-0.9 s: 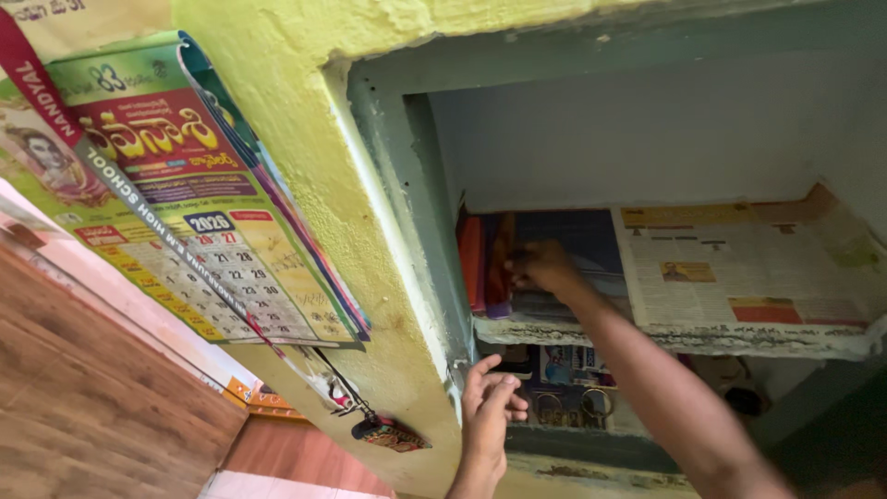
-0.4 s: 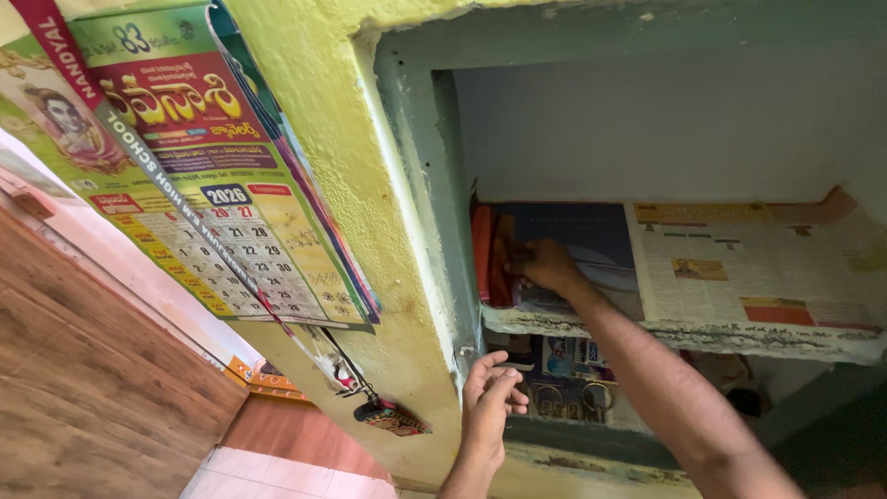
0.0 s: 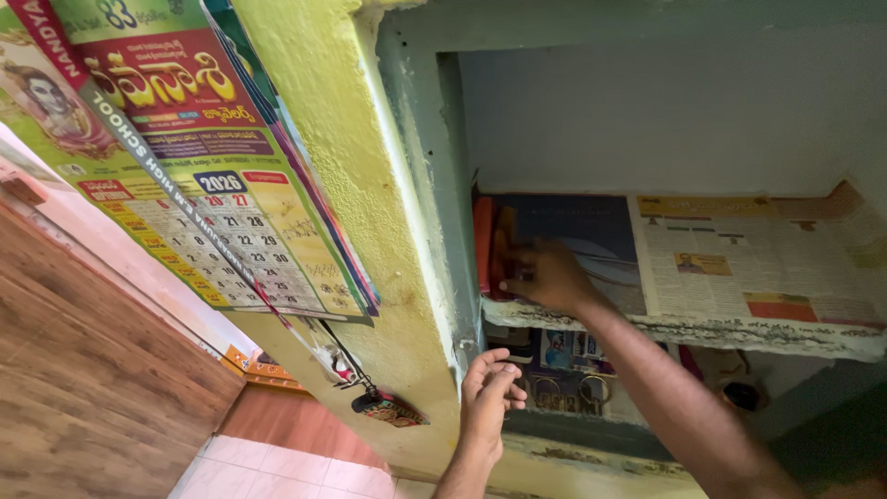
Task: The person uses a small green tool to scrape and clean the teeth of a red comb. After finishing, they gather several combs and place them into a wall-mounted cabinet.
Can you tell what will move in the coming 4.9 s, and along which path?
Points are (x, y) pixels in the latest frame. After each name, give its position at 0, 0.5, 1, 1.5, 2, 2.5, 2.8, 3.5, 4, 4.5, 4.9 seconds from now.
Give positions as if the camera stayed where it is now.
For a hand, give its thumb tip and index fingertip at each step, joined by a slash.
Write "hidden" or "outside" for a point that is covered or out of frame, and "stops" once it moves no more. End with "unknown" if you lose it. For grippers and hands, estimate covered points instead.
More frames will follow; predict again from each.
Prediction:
bunch of red, orange and purple combs: (495, 248) (495, 249) (493, 250) (514, 257) (535, 295) stops
left hand: (512, 367)/(509, 354) (512, 373)/(510, 361) (513, 374)/(511, 363) (523, 381)/(524, 369) (554, 431)/(570, 431) outside/(655, 488) outside outside outside outside outside
right hand: (504, 287)/(509, 258) (515, 273)/(510, 258) (513, 285)/(513, 268) (546, 282)/(543, 269) (649, 408)/(645, 377) outside outside outside outside outside unknown

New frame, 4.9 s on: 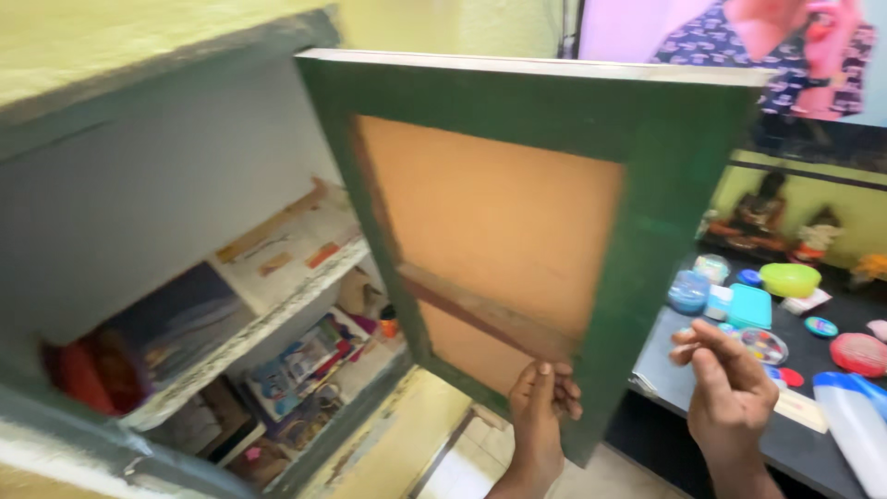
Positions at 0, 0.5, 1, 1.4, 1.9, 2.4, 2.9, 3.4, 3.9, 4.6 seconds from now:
left hand: (547, 366)/(566, 372) (693, 440)/(693, 434) (713, 414)/(710, 409) (561, 404)/(564, 404) outside/(305, 490) (218, 456)/(222, 447) (308, 392)/(315, 382) (350, 388)/(352, 375) (580, 478)/(585, 469) (718, 381)/(706, 364)
right hand: (701, 355)/(691, 328) (663, 366)/(632, 334) (717, 364)/(695, 345) (643, 418)/(607, 397) (391, 411)/(367, 391) (353, 361)/(339, 343) (409, 351)/(394, 325) (440, 366)/(426, 337) (693, 445)/(678, 423) (794, 347)/(783, 334)

